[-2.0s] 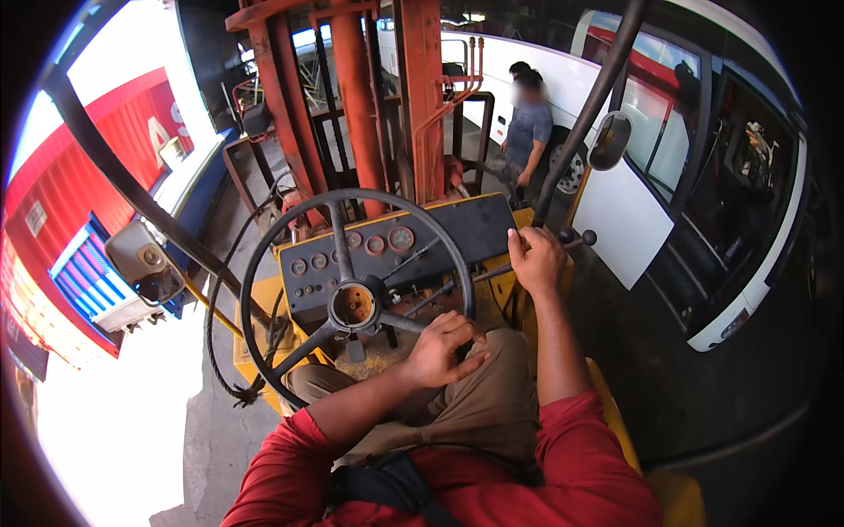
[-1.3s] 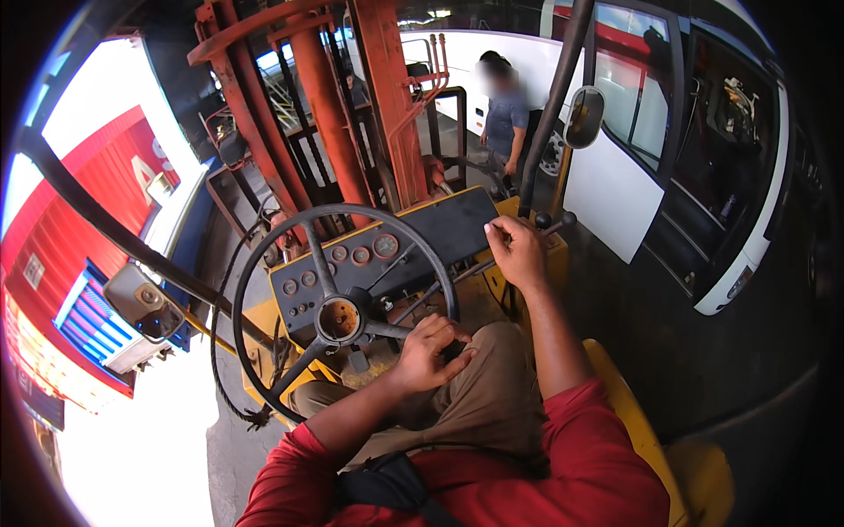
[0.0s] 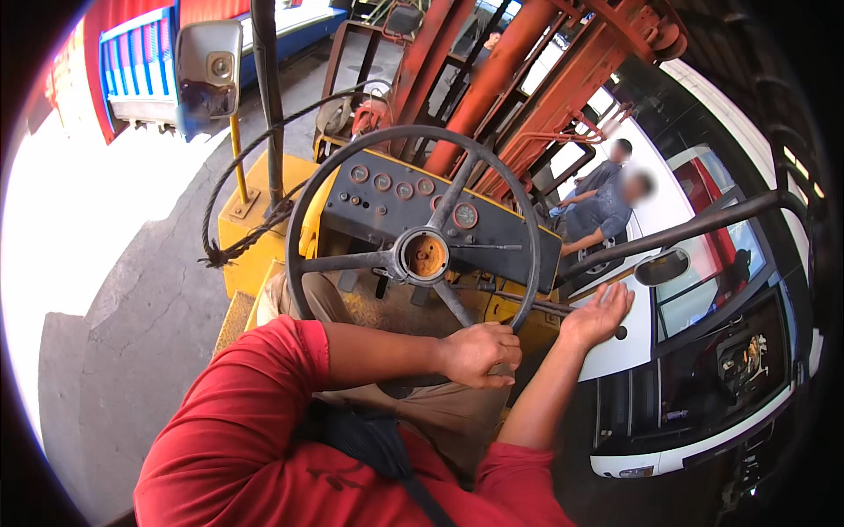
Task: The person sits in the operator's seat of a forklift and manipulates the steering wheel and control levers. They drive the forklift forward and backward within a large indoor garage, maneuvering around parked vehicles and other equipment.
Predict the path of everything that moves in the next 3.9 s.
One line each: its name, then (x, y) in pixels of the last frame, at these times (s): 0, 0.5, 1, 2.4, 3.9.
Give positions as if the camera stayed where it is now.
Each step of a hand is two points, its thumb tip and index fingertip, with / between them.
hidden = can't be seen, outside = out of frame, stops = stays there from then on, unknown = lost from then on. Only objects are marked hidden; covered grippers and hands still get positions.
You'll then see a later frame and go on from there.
control lever with black ball knob: (534, 304) (534, 304) (527, 322) (523, 319) (558, 321)
left hand: (506, 387)/(507, 371) (497, 392)/(494, 377) (496, 391)/(496, 376) (494, 392)/(494, 376) (491, 396)/(493, 382)
right hand: (625, 283)/(625, 268) (555, 246)/(568, 229) (546, 295)/(554, 290) (537, 303)/(552, 296) (510, 217)/(501, 226)

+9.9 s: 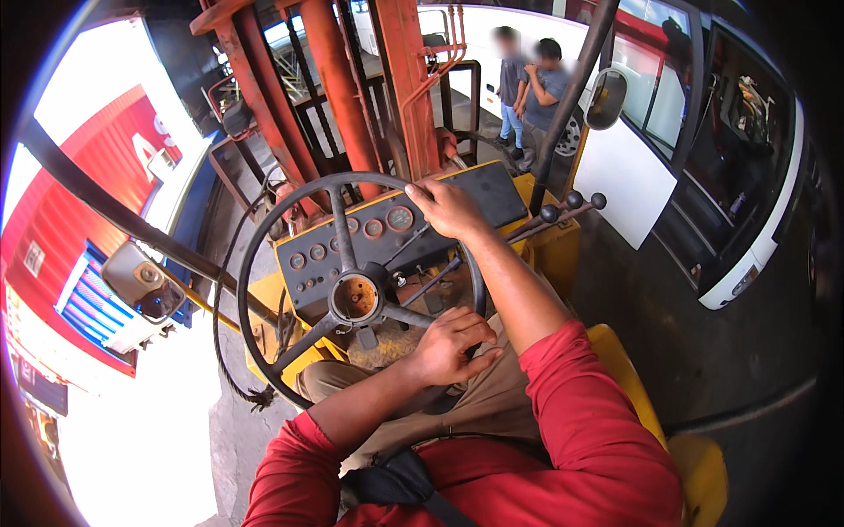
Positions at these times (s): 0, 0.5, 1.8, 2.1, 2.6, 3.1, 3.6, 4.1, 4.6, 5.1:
control lever with black ball knob: (525, 227) (525, 227) (501, 266) (502, 267) (501, 266) stops
left hand: (496, 351)/(491, 342) (491, 354)/(486, 345) (494, 357)/(492, 344) (498, 354)/(497, 341) (495, 352)/(493, 341) (493, 339)/(482, 316) (404, 495)/(337, 344) outside outside/(229, 476) outside/(175, 447)
right hand: (407, 188)/(417, 195) (403, 192)/(416, 194) (513, 286)/(522, 265) (516, 283)/(524, 263) (514, 283)/(521, 261) (506, 285)/(514, 264) (508, 287)/(517, 264) stops

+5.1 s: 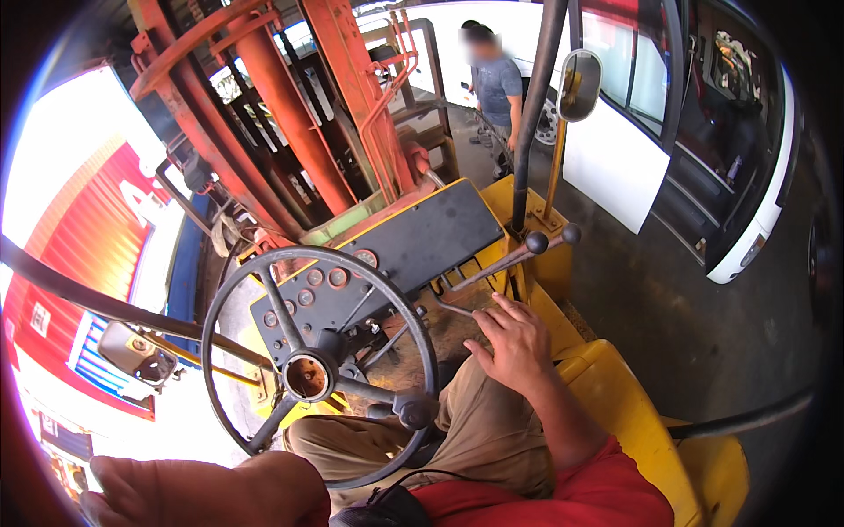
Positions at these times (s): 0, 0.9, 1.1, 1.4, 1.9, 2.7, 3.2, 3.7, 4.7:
control lever with black ball knob: (459, 311) (458, 307) (447, 303) stops
right hand: (471, 341)/(480, 313) (467, 320)/(478, 295) (460, 297)/(472, 276) (451, 268)/(464, 253) (455, 266)/(469, 253) stops

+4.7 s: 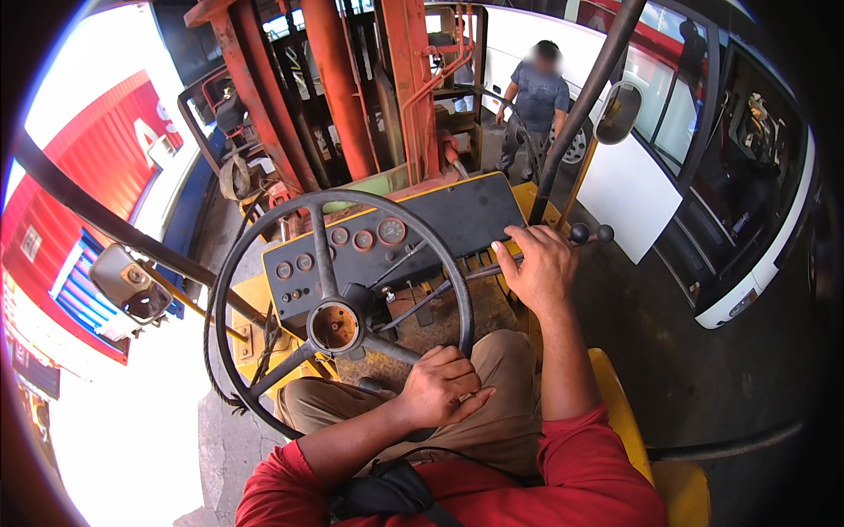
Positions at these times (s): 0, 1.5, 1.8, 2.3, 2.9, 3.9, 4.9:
left hand: (488, 389)/(474, 388) (495, 389)/(477, 389) (494, 387)/(476, 390) (492, 388)/(473, 390) (472, 386)/(456, 387) (490, 383)/(470, 385) (491, 381)/(473, 383)
right hand: (501, 245)/(512, 231) (505, 243)/(515, 232) (506, 242)/(516, 232) (503, 242)/(513, 229) (484, 243)/(500, 243) (504, 238)/(516, 233) (507, 234)/(517, 229)

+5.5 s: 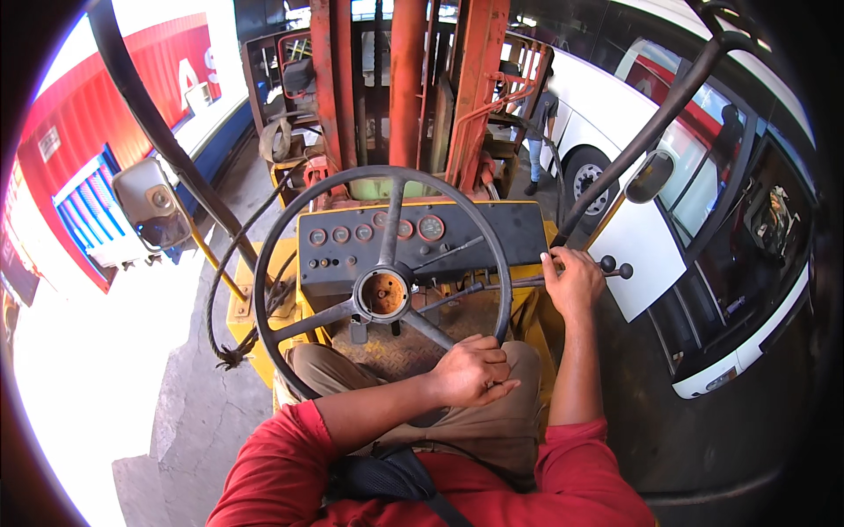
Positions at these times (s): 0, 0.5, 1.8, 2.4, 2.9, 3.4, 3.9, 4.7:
control lever with black ball knob: (527, 282) (531, 277) (532, 259) stops
right hand: (547, 256)/(555, 253) (552, 235)/(560, 248) (554, 199)/(562, 210) (554, 188)/(562, 200) stops

